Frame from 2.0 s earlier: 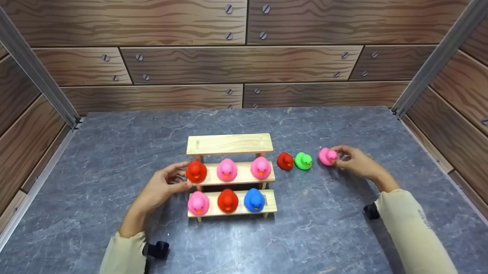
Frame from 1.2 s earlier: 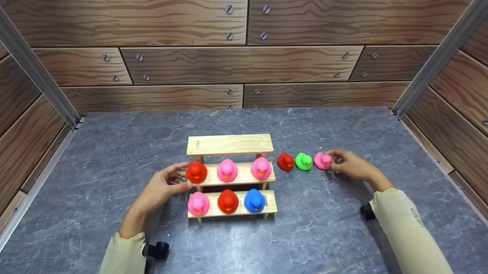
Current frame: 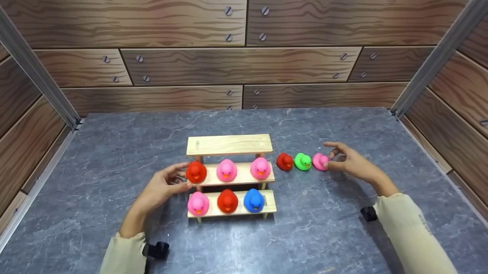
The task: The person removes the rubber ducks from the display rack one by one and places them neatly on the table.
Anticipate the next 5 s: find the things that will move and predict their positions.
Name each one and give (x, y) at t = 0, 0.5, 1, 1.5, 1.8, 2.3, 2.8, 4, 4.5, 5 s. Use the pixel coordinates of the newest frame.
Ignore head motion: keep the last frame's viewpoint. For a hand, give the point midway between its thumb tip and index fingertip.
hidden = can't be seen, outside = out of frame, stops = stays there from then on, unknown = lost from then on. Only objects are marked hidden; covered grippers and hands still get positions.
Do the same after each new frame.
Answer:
pink rubber duck: (261, 169) (261, 169) (261, 169) (261, 169) (261, 169) (261, 169) (260, 168) (266, 169) (279, 167) (288, 170)
right hand: (328, 157) (319, 157) (308, 162) (292, 170) (285, 171) (273, 173) (268, 173) (274, 174) (288, 174) (296, 176)

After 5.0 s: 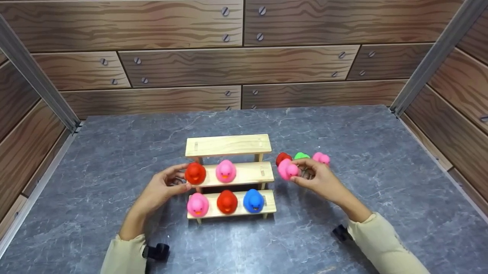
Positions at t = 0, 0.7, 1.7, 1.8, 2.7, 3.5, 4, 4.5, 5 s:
right hand: (296, 175) (298, 180) (298, 180) (298, 180) (299, 176) (265, 173) (243, 175) (236, 176) (232, 176)

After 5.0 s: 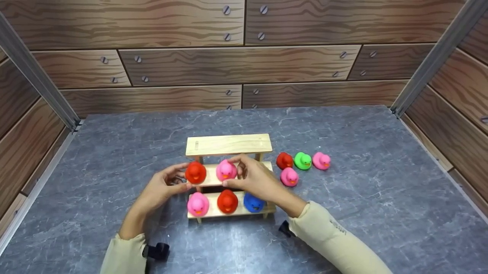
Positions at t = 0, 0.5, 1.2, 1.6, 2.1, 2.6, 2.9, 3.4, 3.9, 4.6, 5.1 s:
pink rubber duck: (226, 170) (226, 171) (231, 171) (244, 167) (265, 167) (288, 165) (299, 167) (310, 172) (313, 175) (312, 178) (309, 179)
right hand: (232, 175) (232, 175) (239, 175) (253, 172) (275, 173) (296, 171) (306, 173) (318, 177) (321, 179) (319, 181) (316, 183)

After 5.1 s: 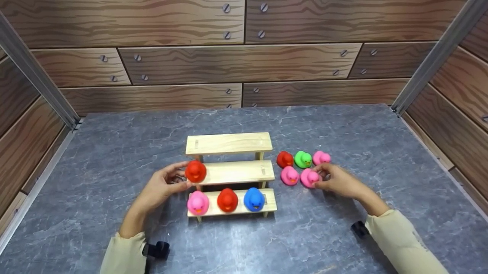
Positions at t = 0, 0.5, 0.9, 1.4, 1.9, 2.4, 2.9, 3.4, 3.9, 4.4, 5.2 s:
right hand: (316, 182) (316, 181) (317, 181) (317, 178) (306, 172) (290, 171) (266, 169) (236, 168) (220, 169) (209, 171) (204, 171)

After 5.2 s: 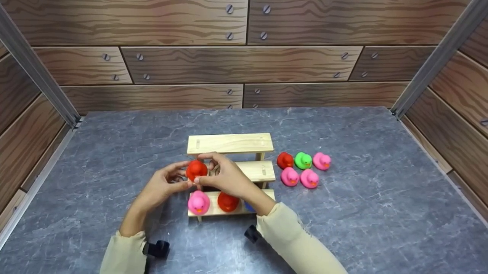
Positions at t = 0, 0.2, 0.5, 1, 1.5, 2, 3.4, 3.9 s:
red rubber duck: (197, 170) (196, 171) (197, 171) (196, 171) (197, 171) (201, 169) (253, 169) (279, 164)
right hand: (205, 171) (204, 173) (204, 175) (205, 174) (205, 173) (210, 173) (263, 174) (289, 171)

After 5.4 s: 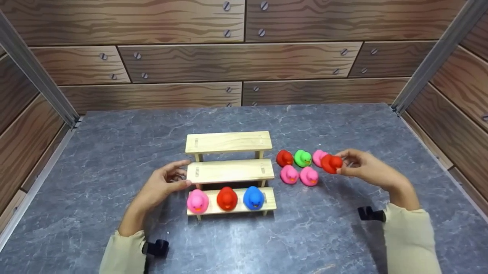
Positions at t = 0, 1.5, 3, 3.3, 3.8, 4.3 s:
red rubber duck: (332, 164) (330, 177) stops
right hand: (339, 169) (339, 181) (332, 175) (323, 174) (305, 180) (291, 188)

